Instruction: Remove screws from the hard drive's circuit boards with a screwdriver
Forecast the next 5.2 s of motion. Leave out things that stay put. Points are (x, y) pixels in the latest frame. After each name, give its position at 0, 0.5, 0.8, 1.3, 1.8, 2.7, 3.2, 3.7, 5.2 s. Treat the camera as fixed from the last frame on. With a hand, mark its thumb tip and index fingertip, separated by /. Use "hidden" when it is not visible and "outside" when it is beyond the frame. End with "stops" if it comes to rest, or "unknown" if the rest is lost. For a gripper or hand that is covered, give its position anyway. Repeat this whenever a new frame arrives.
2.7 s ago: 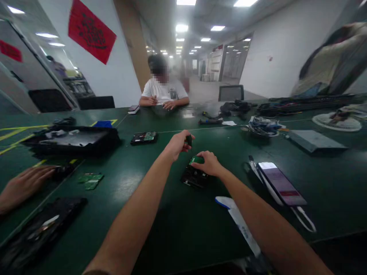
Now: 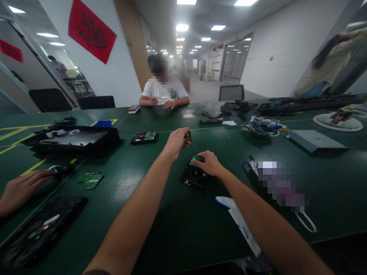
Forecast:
yellow and black screwdriver: (189, 138) (198, 136) (207, 140) (221, 144) (219, 147) (218, 147) (218, 147) (218, 147) (225, 174)
black hard drive with green board: (195, 174) (195, 174) (195, 174) (202, 169) (176, 179) (125, 210) stops
black hard drive: (41, 231) (41, 231) (41, 231) (41, 231) (41, 231) hidden hidden (96, 185) (188, 157)
green circuit board: (91, 180) (91, 180) (91, 180) (91, 180) (91, 180) (91, 180) (105, 172) (115, 167) (203, 152)
left hand: (189, 128)/(192, 132) (194, 127)/(199, 129) (203, 132)/(209, 134) (213, 177)/(193, 154) (182, 189)/(169, 165) unknown
right hand: (192, 160)/(197, 156) (205, 144)/(209, 133) (208, 144)/(207, 131) (218, 141)/(224, 133) (214, 145)/(218, 138) (213, 146)/(218, 139) (213, 145)/(218, 139) (213, 146)/(217, 139) (207, 152)/(213, 151)

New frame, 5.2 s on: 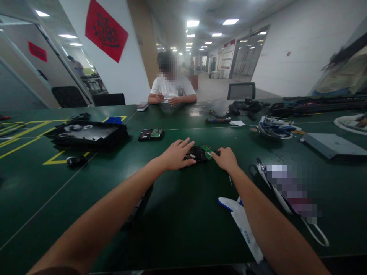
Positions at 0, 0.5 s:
black hard drive with green board: (141, 203) (138, 195)
left hand: (195, 162)/(194, 142) (150, 189)/(127, 171)

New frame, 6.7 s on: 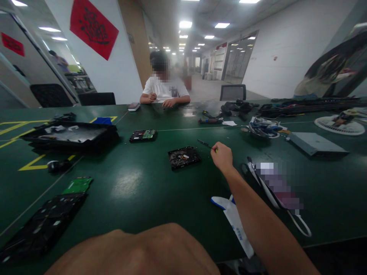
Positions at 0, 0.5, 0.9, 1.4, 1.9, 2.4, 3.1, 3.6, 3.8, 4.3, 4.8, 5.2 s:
yellow and black screwdriver: hidden (222, 171) (221, 168) (214, 168) (212, 170) (208, 166) (207, 159) (206, 158) (207, 159) (212, 168) hidden hidden
green circuit board: (205, 144) (210, 149) (210, 146) (195, 150) (193, 151) (191, 152) (193, 149) (193, 149) (193, 151) (193, 154) (196, 152) (196, 152)
right hand: (214, 149)/(213, 150) (215, 151)/(216, 147) (213, 146)/(216, 144) (202, 152)/(203, 148) (197, 155)/(199, 148) (194, 157)/(198, 152) (196, 154)/(198, 149) (197, 153)/(198, 150) (198, 153)/(200, 149) (209, 149)/(208, 145) (212, 153)/(211, 152) (210, 154)/(210, 155)

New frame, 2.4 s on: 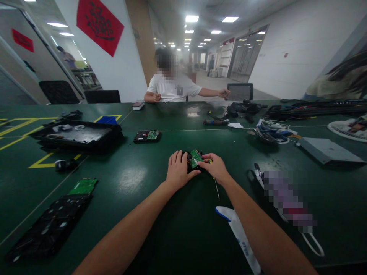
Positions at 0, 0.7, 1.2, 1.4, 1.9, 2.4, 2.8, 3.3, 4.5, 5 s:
yellow and black screwdriver: (213, 173) (212, 165) (211, 164) (212, 165) (217, 174) hidden hidden hidden hidden hidden
black hard drive: (192, 160) (192, 159) (192, 160) (192, 160) (191, 161) (189, 161) (189, 162) (189, 162) (181, 156) (180, 157)
green circuit board: (196, 158) (198, 155) (198, 154) (198, 157) (197, 159) (201, 158) (200, 158) (201, 158) (188, 162) (186, 162)
left hand: (199, 170)/(189, 152) (195, 165)/(197, 156) (196, 164)/(194, 151) (197, 166)/(194, 152) (199, 169)/(193, 152) (210, 179)/(206, 162) (209, 180)/(207, 162) (208, 179)/(206, 163) (184, 171)/(186, 160) (182, 168)/(186, 163)
right hand: (198, 163)/(203, 156) (201, 159)/(203, 154) (202, 159)/(203, 154) (203, 158)/(205, 154) (214, 154)/(213, 150) (217, 159)/(216, 157) (215, 159)/(215, 160) (214, 157)/(216, 157) (212, 158)/(213, 158) (212, 158)/(212, 157)

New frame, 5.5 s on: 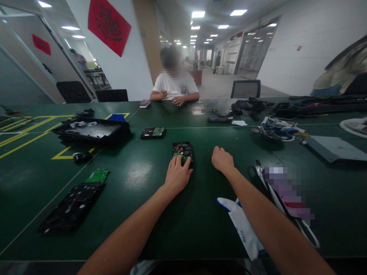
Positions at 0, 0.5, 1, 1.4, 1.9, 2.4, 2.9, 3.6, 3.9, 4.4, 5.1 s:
yellow and black screwdriver: hidden hidden hidden hidden hidden hidden hidden (213, 140) (224, 137) (227, 139) (218, 145)
black hard drive: (183, 154) (182, 153) (182, 153) (180, 154) (179, 153) (180, 154) (181, 153) (191, 152) (192, 149) (201, 150) (206, 152)
green circuit board: (183, 159) (184, 159) (185, 158) (183, 159) (182, 157) (181, 157) (181, 156) (192, 157) (193, 155) (200, 155) (207, 159)
left hand: (190, 168)/(191, 157) (185, 165)/(178, 155) (185, 166)/(185, 158) (183, 165)/(184, 159) (183, 165)/(184, 159) (183, 165)/(184, 160) (183, 165)/(184, 159) (184, 163)/(186, 156) (186, 159)/(187, 153) (192, 159)/(194, 153) (202, 169)/(199, 151)
right hand: (213, 153)/(214, 151) (213, 152)/(213, 153) (186, 154)/(185, 152) (182, 153)/(182, 152) (182, 151)/(182, 151) (183, 152)/(183, 154) (183, 152)/(183, 152) (210, 141)/(211, 131) (219, 137)/(221, 132) (223, 141)/(227, 130) (214, 143)/(221, 136)

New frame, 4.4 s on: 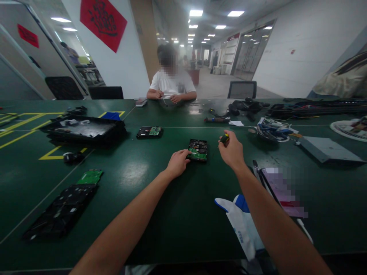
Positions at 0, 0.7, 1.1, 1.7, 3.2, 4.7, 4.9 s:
yellow and black screwdriver: (224, 140) (215, 146) (206, 151) (190, 147) (182, 131) (185, 139) (185, 139)
left hand: (189, 159)/(191, 153) (199, 170)/(196, 152) (199, 161)/(202, 152) (187, 153)/(189, 145) (188, 135)/(182, 121) (189, 142)/(189, 127) (189, 142)/(189, 127)
right hand: (220, 141)/(224, 130) (211, 143)/(218, 137) (206, 154)/(209, 146) (244, 163)/(260, 154) (193, 167)/(199, 159) (197, 168)/(198, 157) (197, 168)/(198, 158)

